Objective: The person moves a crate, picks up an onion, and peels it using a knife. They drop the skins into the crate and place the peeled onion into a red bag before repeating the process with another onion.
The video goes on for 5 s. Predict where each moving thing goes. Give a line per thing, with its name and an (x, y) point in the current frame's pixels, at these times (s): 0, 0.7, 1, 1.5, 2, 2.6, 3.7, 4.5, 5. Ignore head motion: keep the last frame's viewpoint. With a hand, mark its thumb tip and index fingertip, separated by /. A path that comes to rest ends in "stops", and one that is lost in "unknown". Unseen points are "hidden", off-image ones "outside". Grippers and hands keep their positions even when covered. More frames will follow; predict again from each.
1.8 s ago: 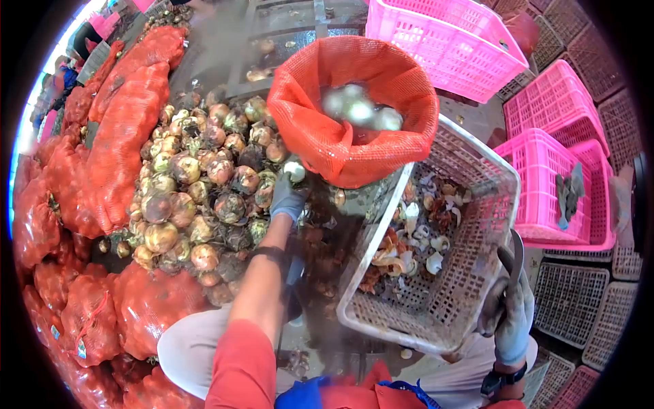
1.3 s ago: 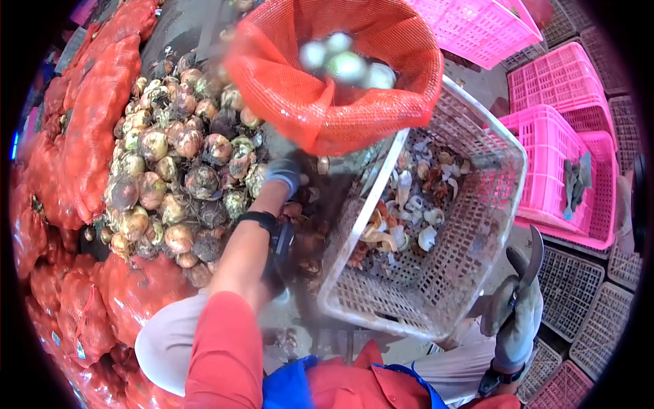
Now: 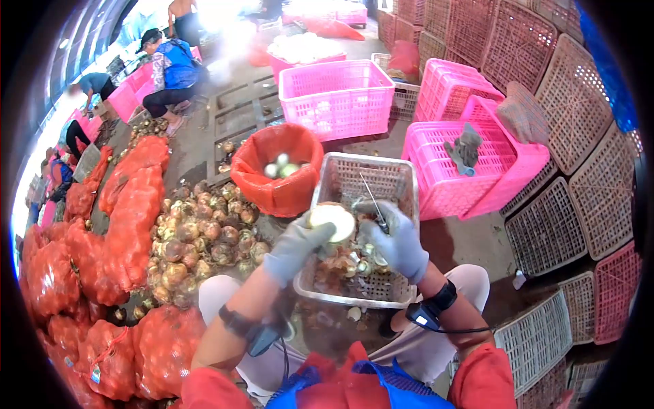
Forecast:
curved knife: (374, 202) (363, 251) (361, 244) (358, 232) (367, 214) (367, 226) hidden (373, 203) hidden
small onion: (330, 222) (340, 257) (347, 265) (345, 244) (343, 230) (344, 244) (374, 228) (335, 233) (324, 221)
left hand: (332, 225)/(338, 213) (342, 259)/(351, 242) (351, 272)/(356, 257) (350, 250)/(351, 219) (351, 236)/(345, 219) (349, 252)/(339, 232) (356, 245)/(347, 214) (349, 234)/(329, 194) (304, 206)/(336, 197)
right hand: (372, 218)/(365, 206) (368, 246)/(368, 237) (367, 249)/(365, 242) (359, 244)/(356, 217) (372, 226)/(374, 215) (387, 234)/(388, 232) (369, 229)/(358, 221) (363, 228)/(353, 225) (351, 233)/(361, 198)

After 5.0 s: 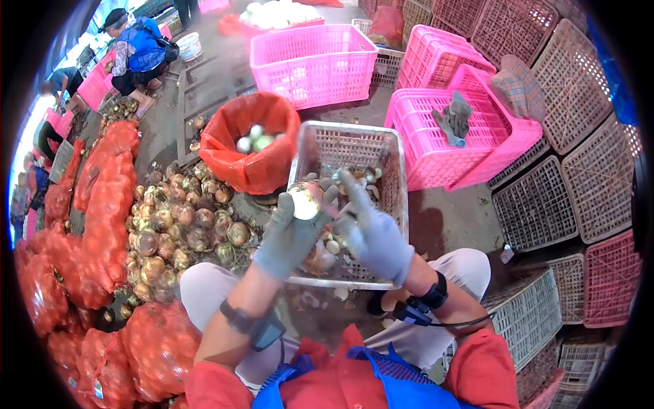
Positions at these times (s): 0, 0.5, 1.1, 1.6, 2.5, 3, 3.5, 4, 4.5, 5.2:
curved knife: hidden hidden hidden hidden hidden (353, 215) (343, 213) (340, 205) (300, 220) (335, 195)
small onion: (305, 200) (331, 185) (294, 190) (314, 213) (305, 199) (279, 174) (261, 156) (261, 156) hidden hidden
large onion: (238, 233) (238, 233) (238, 233) (238, 233) (238, 233) (238, 233) (236, 224) (240, 235) (256, 217) (330, 198)
left hand: (280, 190)/(317, 175) (279, 204)/(308, 178) (247, 201)/(249, 175) (300, 229)/(297, 197) (294, 205)/(301, 187) (214, 199)/(216, 196) (242, 220)/(225, 212) (225, 226)/(231, 222) (220, 216)/(252, 194) (341, 202)/(348, 189)
right hand: (338, 219)/(347, 175) (342, 194)/(331, 173) (330, 193)/(320, 162) (319, 227)/(302, 195) (355, 206)/(357, 183) (367, 230)/(360, 191) (354, 223)/(342, 193) (347, 217)/(341, 180) (313, 233)/(305, 232) (355, 224)/(345, 224)

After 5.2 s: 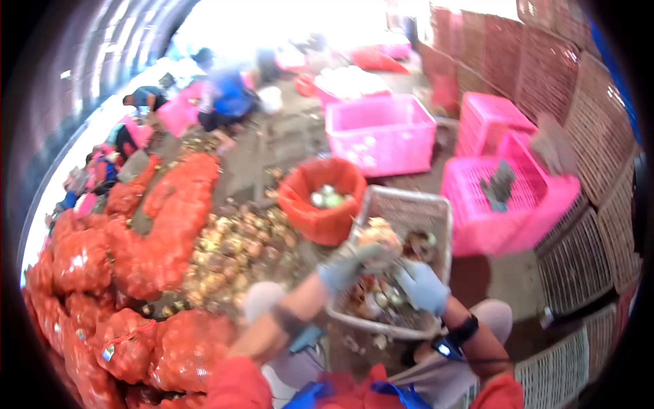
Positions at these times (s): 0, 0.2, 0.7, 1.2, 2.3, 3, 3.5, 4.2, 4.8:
curved knife: (383, 244) (391, 239) (411, 228) (417, 229) (432, 234) (387, 273) (390, 272) (395, 270) (390, 277)
large onion: (377, 243) (373, 241) (359, 229) (390, 235) (374, 245) (379, 263) (384, 271) (377, 254) (372, 249)
left hand: (384, 245)/(391, 238) (375, 238)/(377, 226) (368, 226)/(357, 209) (361, 232)/(372, 213) (369, 246)/(378, 231) (381, 270)/(383, 247) (390, 291)/(390, 250) (380, 273)/(378, 235) (372, 261)/(370, 242)
right hand: (395, 268)/(389, 268) (387, 262)/(380, 275) (399, 243)/(391, 239) (405, 237)/(398, 233) (428, 233)/(415, 243) (406, 278)/(404, 269) (405, 281)/(407, 273) (414, 275)/(414, 270) (387, 292)/(379, 294)

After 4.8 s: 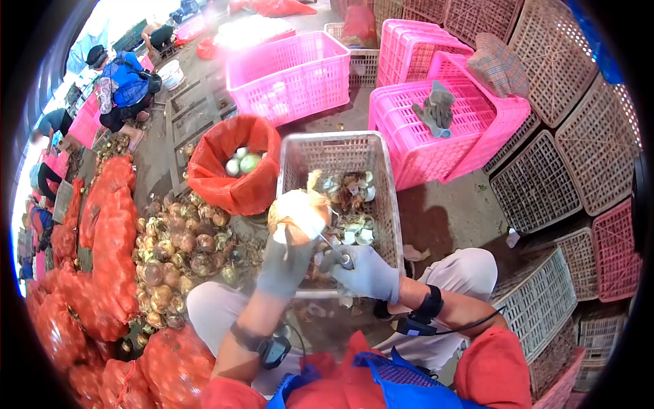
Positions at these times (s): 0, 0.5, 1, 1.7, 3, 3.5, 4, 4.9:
curved knife: (331, 246) (326, 246) (329, 227) (340, 204) (311, 236) (319, 211) (328, 183) (352, 183)
large onion: (299, 217) (300, 221) (313, 233) (312, 220) (304, 222) (299, 216) (308, 227) (294, 232)
left hand: (303, 233)/(295, 208) (280, 228)/(300, 202) (329, 255)/(306, 203) (276, 235)/(309, 199) (307, 254)/(308, 212) (302, 244)/(304, 206) (317, 254)/(299, 189) (282, 241)/(298, 201)
right hand: (332, 267)/(324, 269) (336, 295)/(333, 299) (345, 243)/(335, 203) (345, 226)/(349, 191) (338, 242)/(331, 193) (333, 235)/(331, 194) (341, 219)/(334, 183) (347, 214)/(336, 189)

